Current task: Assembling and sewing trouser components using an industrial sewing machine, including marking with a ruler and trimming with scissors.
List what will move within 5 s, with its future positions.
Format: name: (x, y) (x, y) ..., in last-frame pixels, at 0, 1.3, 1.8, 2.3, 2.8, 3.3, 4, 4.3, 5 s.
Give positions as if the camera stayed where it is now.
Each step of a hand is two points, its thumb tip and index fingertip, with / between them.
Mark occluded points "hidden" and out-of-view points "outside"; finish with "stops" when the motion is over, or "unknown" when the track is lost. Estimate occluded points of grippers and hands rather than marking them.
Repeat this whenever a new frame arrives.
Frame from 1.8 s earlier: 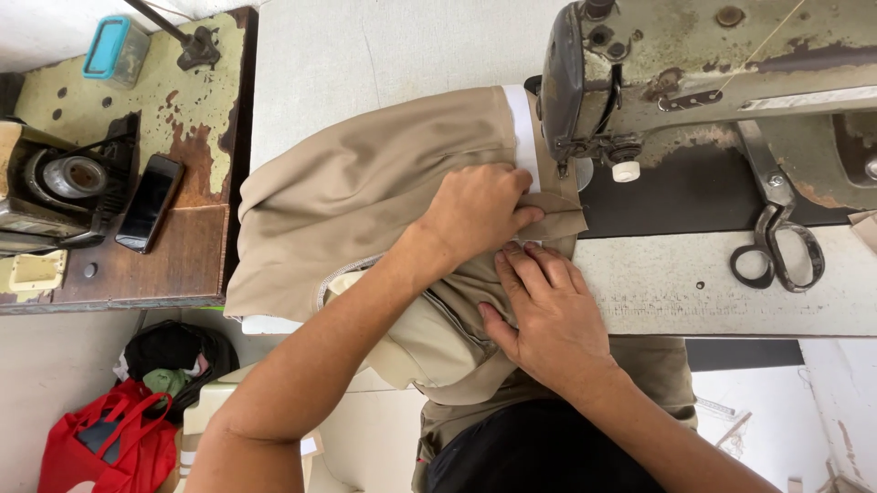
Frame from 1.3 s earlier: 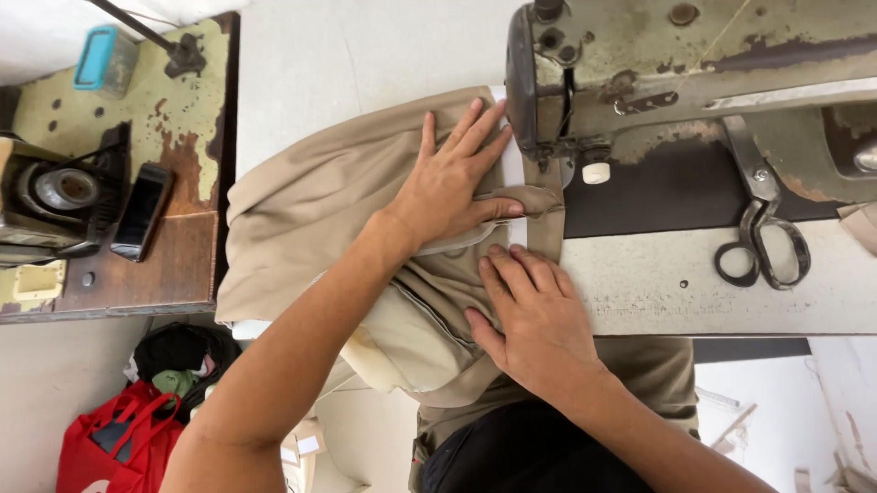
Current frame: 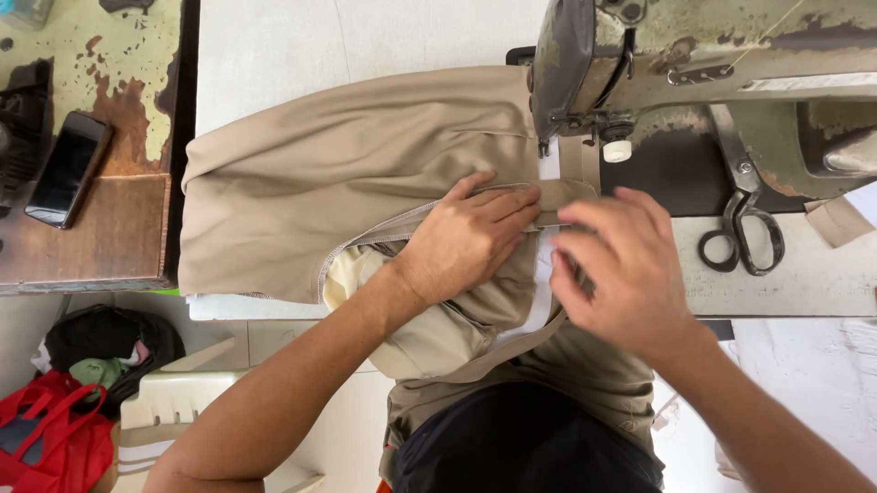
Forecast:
khaki trousers with white waistband strip: (391, 212) (392, 227) (376, 225) (371, 225) (368, 226) (365, 227) (371, 222) (373, 224) (377, 217)
large metal tailor's scissors: (740, 194) (740, 194) (688, 211) (567, 209) (561, 209) (579, 209) (602, 217) (621, 217) (626, 220)
left hand: (527, 232)/(534, 212) (526, 268)/(541, 230) (512, 281)/(535, 231) (509, 284)/(533, 229) (506, 283)/(531, 228) (506, 284)/(530, 229) (514, 281)/(534, 232) (567, 272)/(575, 231) (574, 287)/(584, 224)
right hand: (553, 250)/(554, 242) (689, 256)/(619, 227) (693, 222)/(699, 189) (571, 231)/(597, 231) (569, 229)/(601, 229) (589, 224)/(631, 248) (606, 241)/(642, 250) (616, 238)/(654, 254) (630, 236)/(667, 253)

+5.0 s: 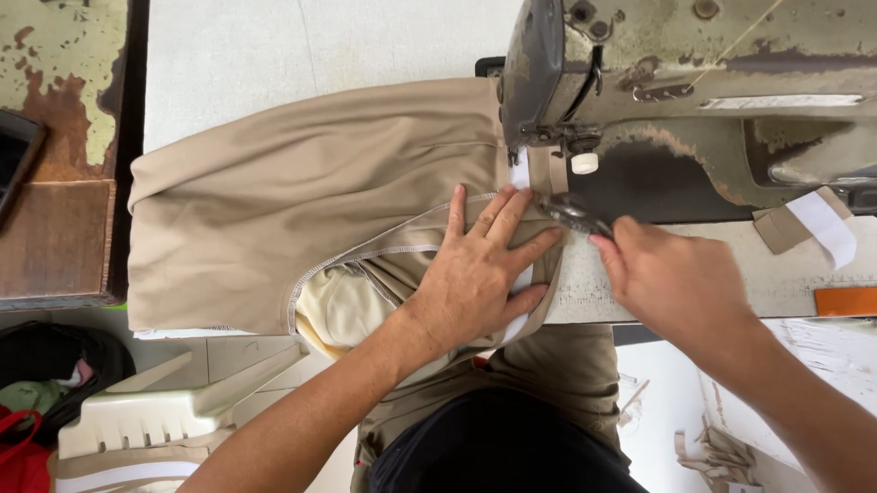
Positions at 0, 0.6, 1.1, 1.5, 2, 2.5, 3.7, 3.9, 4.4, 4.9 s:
khaki trousers with white waistband strip: (349, 223) (360, 224) (352, 221) (339, 225) (339, 231) (334, 216) (341, 236) (338, 236) (340, 234) (340, 243)
large metal tailor's scissors: (596, 226) (604, 222) (667, 195) (692, 187) stops
left hand: (549, 292)/(557, 230) (550, 296)/(566, 236) (519, 295)/(536, 229) (512, 293)/(525, 230) (506, 296)/(523, 234) (499, 254)/(514, 191) (515, 200)/(512, 175) (512, 204)/(502, 154) (520, 200)/(507, 147) (516, 227)/(502, 140)
right hand: (600, 241)/(636, 257) (607, 235)/(644, 251) (666, 201)/(679, 178) (629, 234)/(633, 196) (538, 236)/(531, 203) (539, 172)/(546, 149) (523, 162)/(546, 154) (524, 163)/(530, 160) (521, 274)/(493, 262) (502, 277)/(505, 230)

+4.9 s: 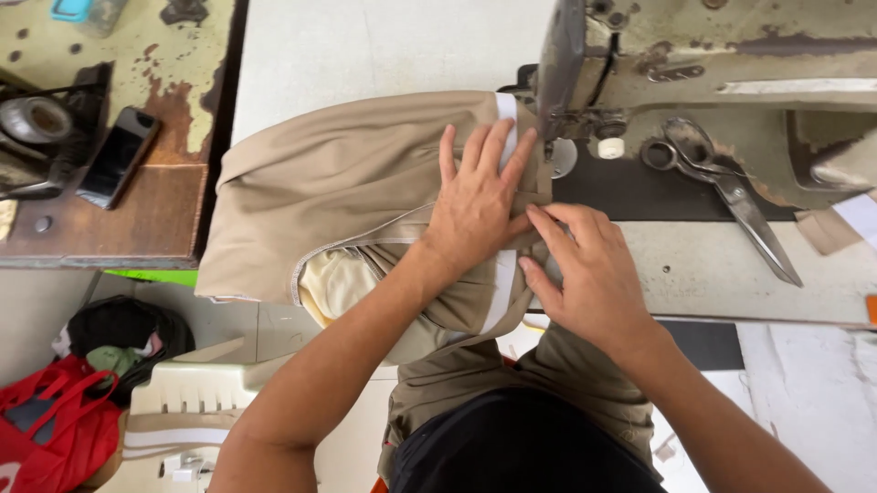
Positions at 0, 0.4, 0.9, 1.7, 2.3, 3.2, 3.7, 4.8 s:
khaki trousers with white waistband strip: (381, 219) (376, 216) (389, 207) (399, 208) (389, 209) (386, 204) (384, 206) (380, 208)
left hand: (543, 217)/(531, 133) (455, 193)/(468, 176) (545, 209)/(544, 198) (544, 216)/(533, 205) (541, 189)/(540, 172) (538, 210)/(538, 211) (534, 219)/(526, 220) (533, 232)/(538, 198)
right hand: (525, 258)/(529, 212) (524, 263)/(531, 218) (525, 265)/(539, 227) (530, 266)/(543, 228) (538, 262)/(538, 228) (548, 218)/(534, 181) (553, 219)/(534, 186) (547, 262)/(539, 227)

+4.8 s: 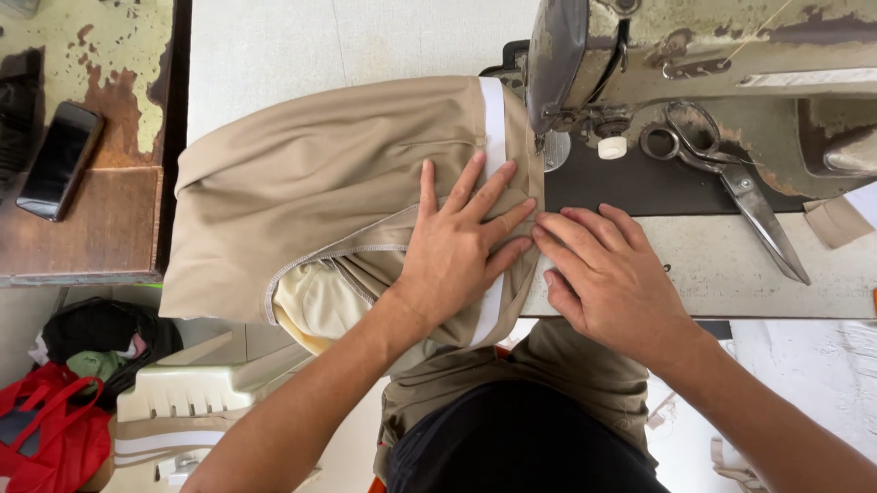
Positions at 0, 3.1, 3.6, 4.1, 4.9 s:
khaki trousers with white waistband strip: (359, 219) (355, 145) (352, 146) (321, 151) (287, 201)
large metal tailor's scissors: (729, 174) (729, 174) (729, 174) (729, 174) (575, 220)
left hand: (529, 240)/(533, 201) (526, 150)/(517, 96) (525, 141)/(524, 86) (467, 131)/(453, 74) (377, 151)/(383, 141)

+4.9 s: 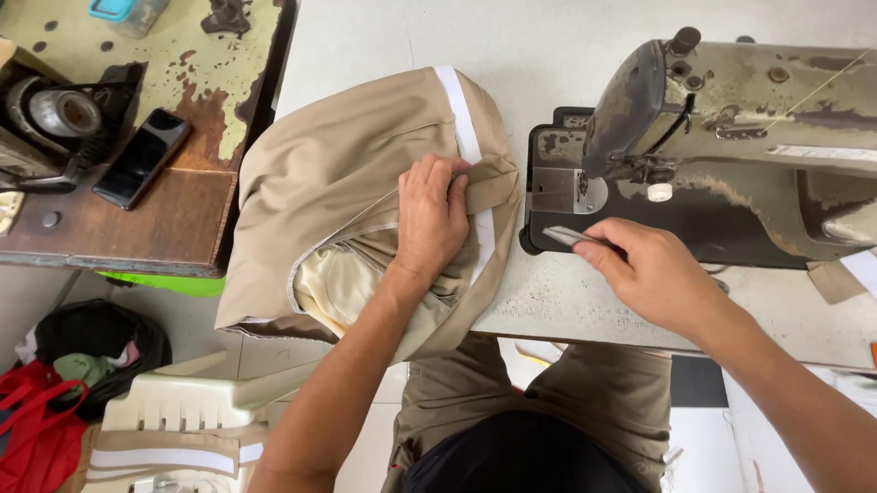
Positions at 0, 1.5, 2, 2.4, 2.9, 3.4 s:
khaki trousers with white waistband strip: (373, 212) (455, 268) (431, 250) (438, 244) (446, 235) (443, 238)
large metal tailor's scissors: (623, 255) (749, 254) stops
left hand: (458, 178)/(464, 171) (529, 229)/(552, 188) (531, 196)/(531, 201) (541, 208)/(535, 209) (550, 207)/(543, 205) (544, 206)/(536, 210)
right hand: (582, 248)/(584, 253) (538, 371)/(527, 371) (524, 225)/(549, 217) (543, 224)/(554, 214) (540, 216)/(557, 209) (543, 225)/(549, 225)

